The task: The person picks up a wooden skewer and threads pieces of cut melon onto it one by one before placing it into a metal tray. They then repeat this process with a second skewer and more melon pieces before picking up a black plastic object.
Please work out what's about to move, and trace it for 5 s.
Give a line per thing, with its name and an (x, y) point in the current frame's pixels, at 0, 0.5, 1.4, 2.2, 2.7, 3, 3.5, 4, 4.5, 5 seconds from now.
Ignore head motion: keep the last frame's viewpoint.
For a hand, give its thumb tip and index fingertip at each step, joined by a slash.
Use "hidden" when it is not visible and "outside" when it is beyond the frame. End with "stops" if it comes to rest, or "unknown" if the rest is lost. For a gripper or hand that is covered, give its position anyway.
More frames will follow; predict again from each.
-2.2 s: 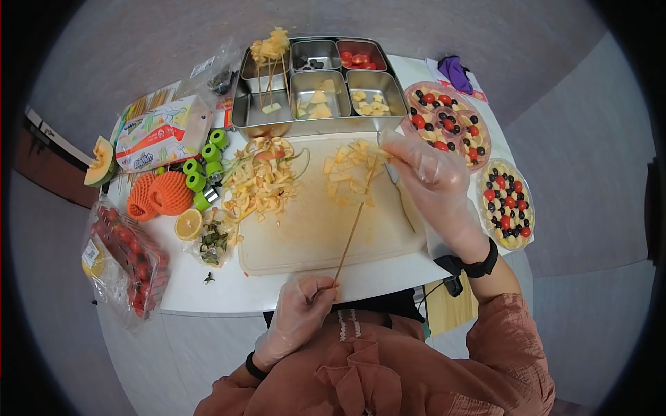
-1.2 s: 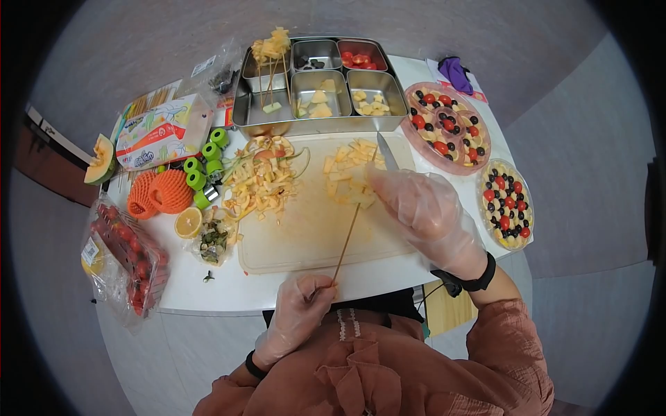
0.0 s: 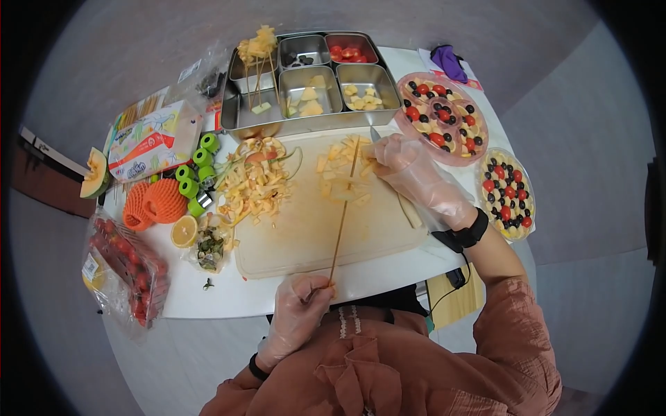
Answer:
wooden skewer: (344, 211) (348, 212) (345, 213) (354, 217) (358, 219) (358, 220) (359, 219) (366, 225) (370, 225) (349, 217)
thin melon slice: (349, 180) (356, 182) (352, 182) (362, 186) (369, 187) (371, 187) (377, 188) (383, 193) (385, 198) hidden
thin melon slice: (379, 166) (388, 160) (378, 177) (380, 149) (386, 144) (386, 145) (382, 153) (399, 178) (395, 194) (364, 186)
right hand: (384, 166)/(379, 159) (389, 157)/(389, 157) (376, 174)/(387, 168) (395, 159)/(384, 151) (400, 153)/(393, 150) (402, 154)/(394, 152) (401, 167)/(398, 149) (415, 179)/(415, 174) (418, 203)/(412, 192) (395, 178)/(393, 172)

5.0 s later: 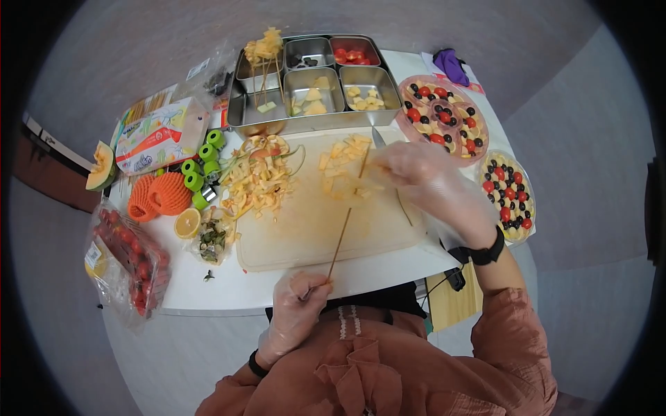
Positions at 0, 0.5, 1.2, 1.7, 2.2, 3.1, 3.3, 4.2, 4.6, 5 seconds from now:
wooden skewer: (349, 213) (316, 206) (339, 210) (355, 215) (356, 215) (358, 217) (359, 217) (362, 223) stops
thin melon slice: (364, 183) (324, 178) (348, 180) (367, 185) (368, 185) (372, 187) (374, 188) (379, 195) (379, 194) (383, 198)
thin melon slice: hidden hidden (365, 145) (382, 142) (385, 145) (386, 150) (388, 151) (392, 165) stops
left hand: (328, 289)/(324, 285) (307, 286)/(310, 282) (319, 285)/(314, 282) (323, 283)/(320, 281) (321, 287)/(320, 283) (322, 285)/(321, 282) (323, 284)/(321, 280) (319, 287)/(321, 282) stops
right hand: (393, 174)/(392, 169) (346, 182)/(344, 170) (377, 151)/(365, 136) (399, 162)/(391, 151) (408, 167)/(398, 149) (408, 154)/(394, 161) (410, 157)/(394, 162) (409, 176)/(394, 172) (409, 166)/(394, 164) (411, 173)/(396, 168)

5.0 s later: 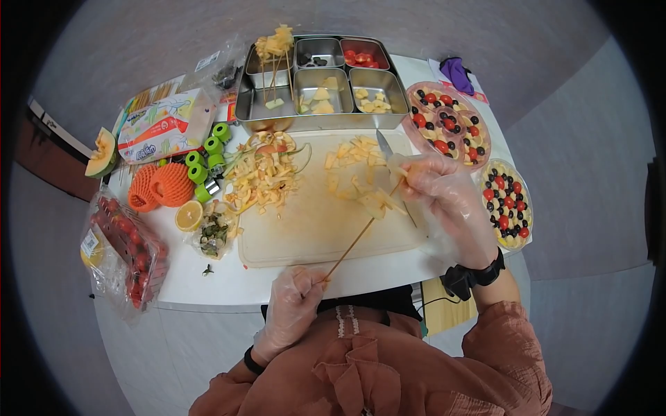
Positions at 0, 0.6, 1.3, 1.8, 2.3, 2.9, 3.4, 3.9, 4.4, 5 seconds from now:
wooden skewer: (368, 224) (371, 229) (368, 224) (368, 223) (360, 220) (340, 214) (343, 212) (353, 212) stops
thin melon slice: (403, 172) (408, 186) (404, 181) (393, 194) (382, 191) (353, 180) (358, 181) (369, 185) stops
thin melon slice: hidden hidden hidden hidden hidden hidden (371, 168) (391, 142) (394, 146) (393, 150)
right hand: (420, 177)/(405, 171) (429, 177)/(406, 174) (418, 182)/(400, 175) (402, 197)/(394, 189) (411, 179)/(400, 175) (388, 171)/(373, 163) (387, 171)/(377, 163) (401, 149)/(392, 136) (409, 153)/(401, 139) (411, 161)/(403, 145)

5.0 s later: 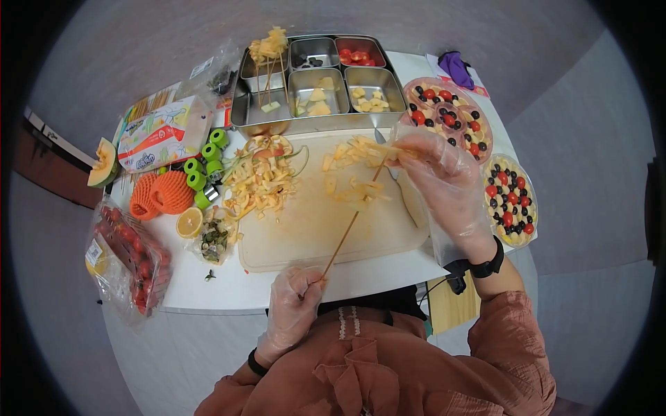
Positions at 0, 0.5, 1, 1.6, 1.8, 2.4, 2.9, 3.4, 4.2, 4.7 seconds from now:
wooden skewer: (356, 215) (357, 215) (359, 217) (359, 218) (360, 217) (338, 210) (334, 214) (322, 203) (329, 205) (343, 206)
thin melon slice: (387, 151) (393, 157) (395, 165) (386, 185) (384, 183) (348, 173) (345, 178) (330, 164) hidden hidden
thin melon slice: hidden hidden hidden hidden hidden hidden (374, 152) (393, 128) (398, 136) (403, 145)
left hand: (316, 284)/(319, 280) (318, 284)/(320, 281) (321, 281)/(320, 280) (320, 283)/(319, 279) (320, 282)/(319, 278) (314, 283)/(316, 277) (312, 282)/(314, 275) (313, 279)/(313, 276) (275, 275)/(278, 273) (277, 272)/(282, 266)
right hand: (406, 162)/(398, 145) (405, 169)/(401, 158) (406, 176)/(402, 163) (399, 191)/(396, 180) (398, 191)/(394, 180) (404, 163)/(396, 156) (385, 165)/(376, 157) (397, 134)/(388, 127) (411, 147)/(401, 130) (415, 159)/(410, 141)

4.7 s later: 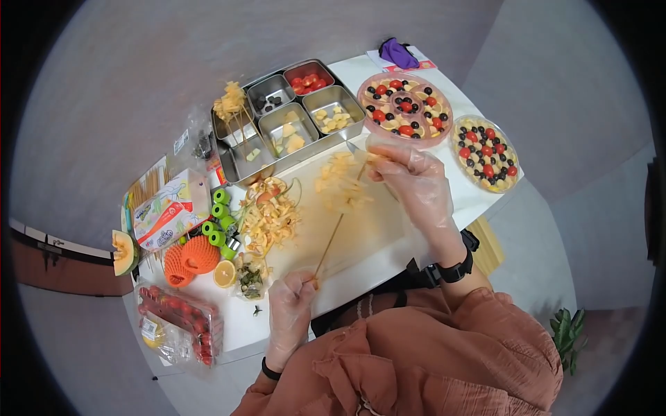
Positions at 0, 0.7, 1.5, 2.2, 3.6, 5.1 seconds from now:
wooden skewer: (341, 216) (347, 210) (348, 209) (353, 212) (320, 213) (348, 204)
thin melon slice: (367, 156) (380, 144) (372, 147) (376, 161) (323, 169) hidden
thin melon slice: hidden hidden hidden hidden (351, 153) (368, 135)
left hand: (310, 286)/(312, 280) (328, 287)/(330, 283) (327, 284)/(330, 280) (333, 282)/(334, 278) (318, 281)/(324, 278) (329, 277)/(332, 274)
right hand: (380, 164)/(372, 150) (392, 151)/(381, 138) (383, 154)/(376, 143) (387, 165)/(385, 150) (359, 149)/(346, 147) (383, 142)/(375, 127)

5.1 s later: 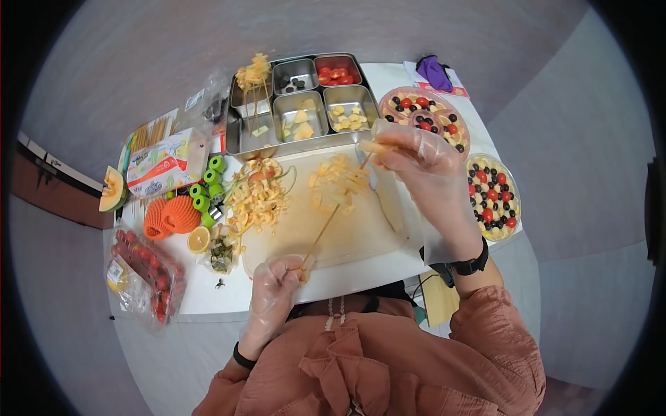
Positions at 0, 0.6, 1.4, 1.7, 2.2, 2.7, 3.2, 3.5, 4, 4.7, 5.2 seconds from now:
wooden skewer: (336, 208) (336, 211) (337, 215) (336, 218) (339, 211) (338, 213) (339, 211) (343, 209) (343, 209) (301, 205) (300, 211)
thin melon slice: (373, 147) (368, 150) (372, 162) (370, 171) (366, 157) (365, 164) (363, 169) (366, 166) (368, 164) (317, 147) (316, 154)
right hand: (385, 158)/(382, 140) (387, 161)/(385, 149) (386, 177)/(379, 165) (386, 181)/(380, 169) (382, 170)/(376, 151) (379, 178)/(370, 164) (376, 175)/(370, 162) (380, 171)/(377, 160) (378, 169)/(380, 161) (392, 159)/(390, 148) (371, 165)/(366, 163)

